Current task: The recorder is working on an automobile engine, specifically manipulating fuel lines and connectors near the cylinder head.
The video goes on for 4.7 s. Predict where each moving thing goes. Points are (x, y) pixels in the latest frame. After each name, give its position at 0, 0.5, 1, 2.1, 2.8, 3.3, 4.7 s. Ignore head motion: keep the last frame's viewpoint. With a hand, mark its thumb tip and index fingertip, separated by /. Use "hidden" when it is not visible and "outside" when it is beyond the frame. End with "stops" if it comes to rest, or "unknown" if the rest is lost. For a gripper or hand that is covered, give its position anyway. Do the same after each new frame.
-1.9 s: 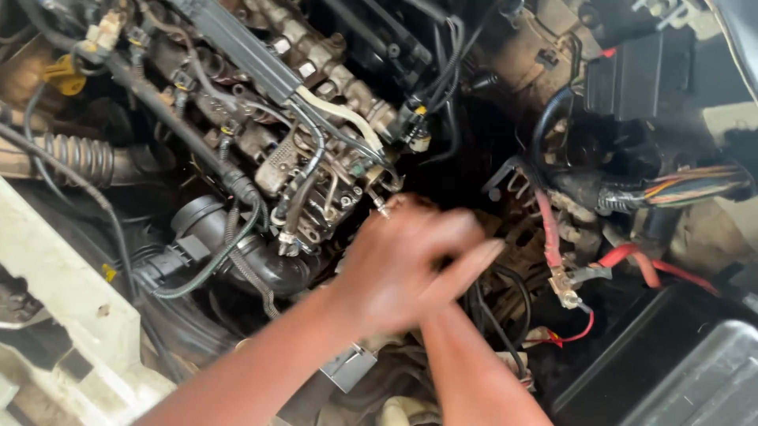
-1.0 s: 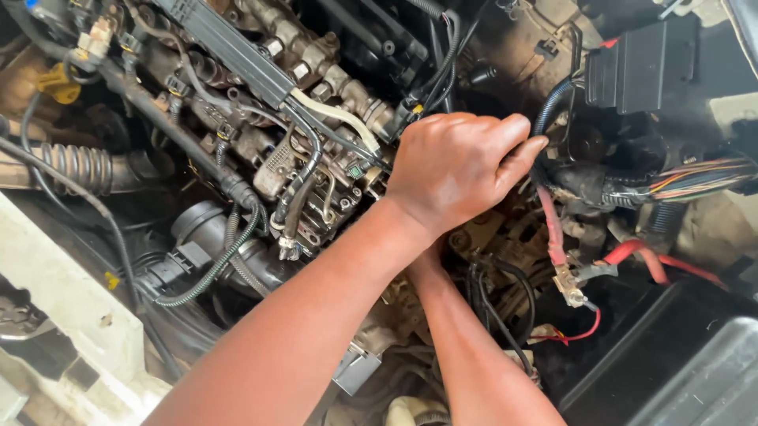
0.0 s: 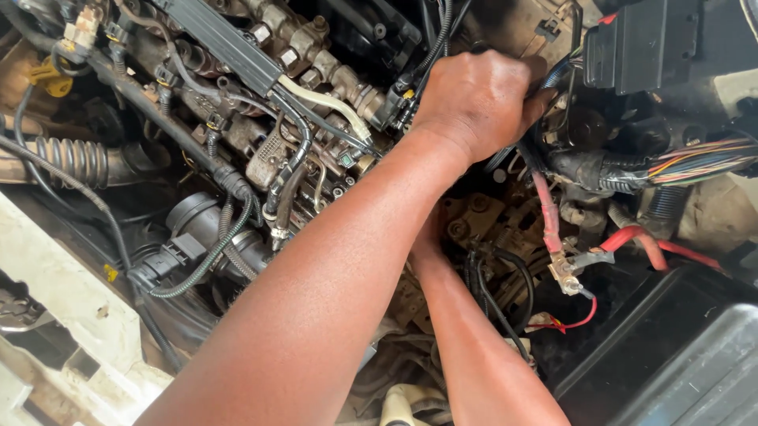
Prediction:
chrome socket wrench with extension: hidden hidden (424, 222) outside outside outside outside
left hand: (548, 94)/(540, 80) (549, 91)/(527, 68) (261, 412)/(263, 365) outside (208, 396)/(206, 381) outside/(220, 413) (248, 424)/(249, 394)
right hand: (398, 259)/(409, 253) (383, 214)/(398, 210) (382, 229)/(400, 226) outside outside outside (326, 407)/(338, 385)

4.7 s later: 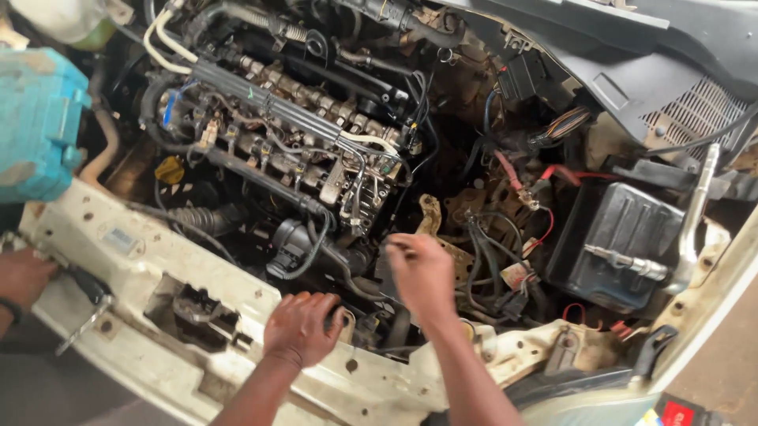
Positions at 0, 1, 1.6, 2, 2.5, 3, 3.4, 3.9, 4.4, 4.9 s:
black fuel hose with elbow connector: (354, 189) (353, 203) (356, 202) (355, 199) (342, 195) (334, 188) (341, 188) stops
small metal retaining plate: hidden hidden hidden hidden (259, 267) hidden hidden hidden hidden (339, 239)
left hand: (338, 310)/(331, 302) (329, 218)/(336, 212) (330, 221)/(338, 208) (331, 219)/(338, 206) (329, 218)/(335, 209) (305, 210)/(325, 195) (319, 224)/(316, 201) (319, 220)/(320, 200) (322, 221)/(322, 204) (325, 215)/(336, 202)
right hand: (391, 247)/(394, 236) (351, 236)/(360, 226) (353, 239)/(358, 227) (350, 236)/(357, 222) (260, 275)/(255, 261) (326, 237)/(321, 236) (337, 229)/(339, 221) (338, 225)/(339, 222) stops

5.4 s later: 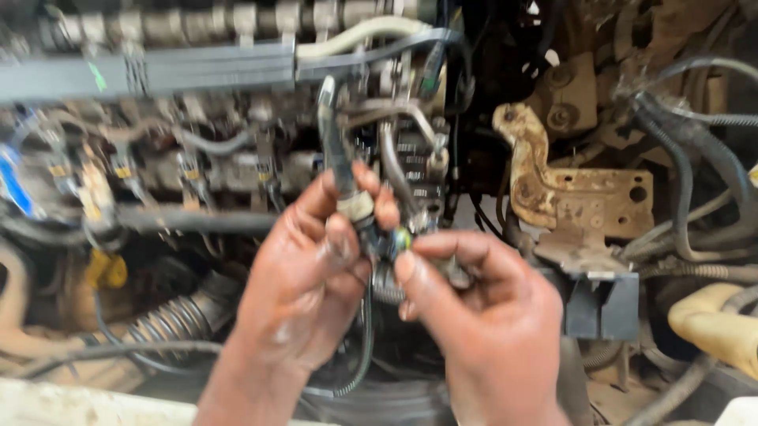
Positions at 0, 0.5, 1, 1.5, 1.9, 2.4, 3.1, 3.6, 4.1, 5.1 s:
black fuel hose with elbow connector: (339, 166) (328, 164) (344, 169) (349, 168) (348, 168) (361, 175) (368, 174) (376, 169) (388, 181) (400, 192)
small metal retaining plate: (454, 275) (449, 290) (455, 296) (460, 302) (465, 283) hidden hidden hidden (473, 220) hidden
left hand: (335, 226)/(367, 188) (344, 220)/(366, 191) (360, 229)/(378, 201) (365, 231)/(384, 205) (348, 234)/(378, 208) (348, 237)/(383, 210) (357, 231)/(387, 206) (375, 233)/(390, 198) (382, 248)/(377, 211) (379, 245)/(378, 216)
right hand: (408, 270)/(416, 247) (402, 273)/(419, 252) (416, 263)/(433, 251) (413, 287)/(427, 276) (424, 286)/(431, 255) (413, 288)/(424, 251) (439, 260)/(424, 247) (454, 264)/(444, 258) (479, 221)/(482, 190) (412, 276)/(427, 248)

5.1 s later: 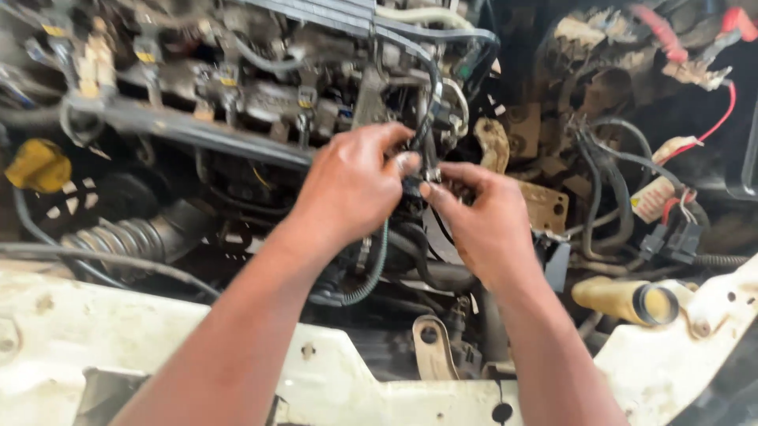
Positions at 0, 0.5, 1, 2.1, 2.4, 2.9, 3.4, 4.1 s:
black fuel hose with elbow connector: (430, 118) (443, 123) (448, 125) (440, 119) (446, 115) (462, 118) (460, 115) (451, 112)
left hand: (412, 158)/(405, 139) (426, 149)/(414, 141) (418, 167)/(409, 155) (407, 169)/(403, 145) (413, 171)/(406, 147) (413, 169)/(403, 143) (400, 161)/(398, 138) (411, 161)/(407, 133)
right hand: (426, 195)/(434, 177) (437, 188)/(436, 176) (430, 193)/(436, 177) (466, 170)/(454, 158) (424, 166)/(441, 151) (442, 155)/(436, 157) (441, 151)/(430, 149) (438, 151)/(447, 144)

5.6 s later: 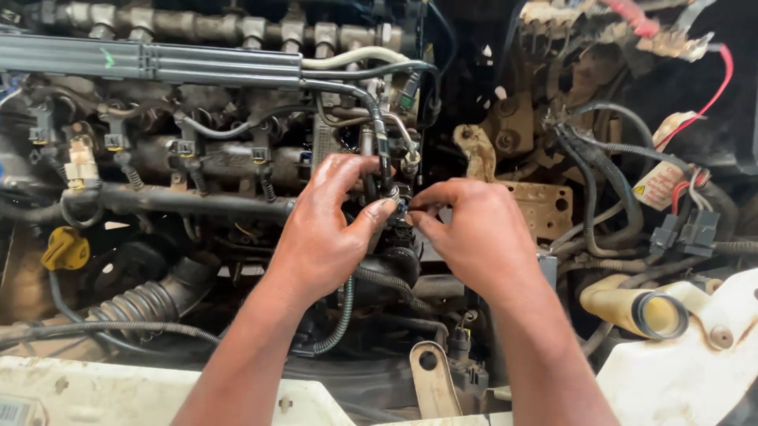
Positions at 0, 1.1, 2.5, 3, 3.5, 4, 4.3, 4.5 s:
black fuel hose with elbow connector: (381, 144) (376, 153) (385, 155) (387, 164) (379, 166) (373, 183) (369, 184) (379, 191)
left hand: (390, 207)/(374, 166) (398, 216)/(375, 165) (366, 207)/(356, 179) (341, 176)/(344, 167) (376, 192)/(367, 177) (365, 189)/(360, 178) (373, 199)/(363, 190) (380, 195)/(365, 189)
right hand: (411, 216)/(418, 203) (416, 204)/(423, 201) (421, 203)/(428, 197) (418, 205)/(424, 198) (417, 194)/(433, 196) (424, 226)/(437, 201) (388, 235)/(393, 215) (396, 233)/(407, 219)

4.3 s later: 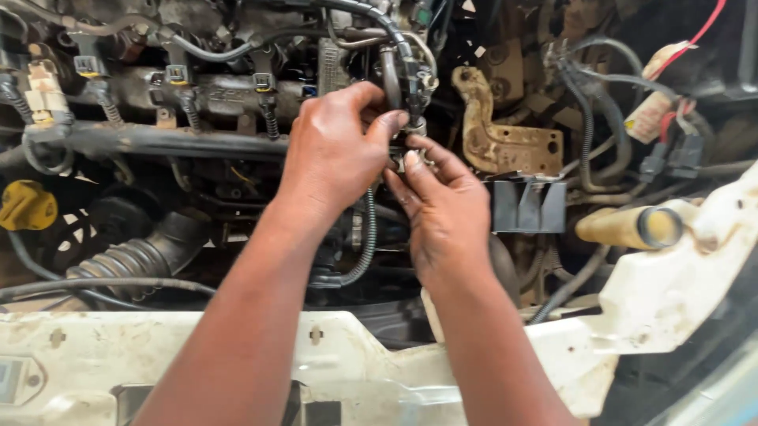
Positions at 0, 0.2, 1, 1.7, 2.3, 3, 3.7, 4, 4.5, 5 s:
black fuel hose with elbow connector: (410, 83) (418, 93) (431, 102) (431, 101) (426, 100) (412, 108) (412, 108) (412, 108) (423, 90) (430, 93)
left hand: (402, 112)/(387, 107) (407, 111)/(388, 108) (410, 113)/(390, 109) (408, 114)/(395, 116) (412, 120)/(396, 119) (395, 108)/(385, 129) (403, 165)/(404, 139) (402, 164)/(398, 139) (400, 161)/(393, 136) (398, 160)/(392, 134)
right hand: (413, 155)/(415, 138) (417, 158)/(424, 147) (416, 154)/(441, 159) (414, 153)/(443, 172) (408, 161)/(426, 157) (423, 159)/(431, 148) (414, 163)/(425, 157) (417, 162)/(430, 156) (413, 136)/(433, 121) (446, 106)/(432, 119)

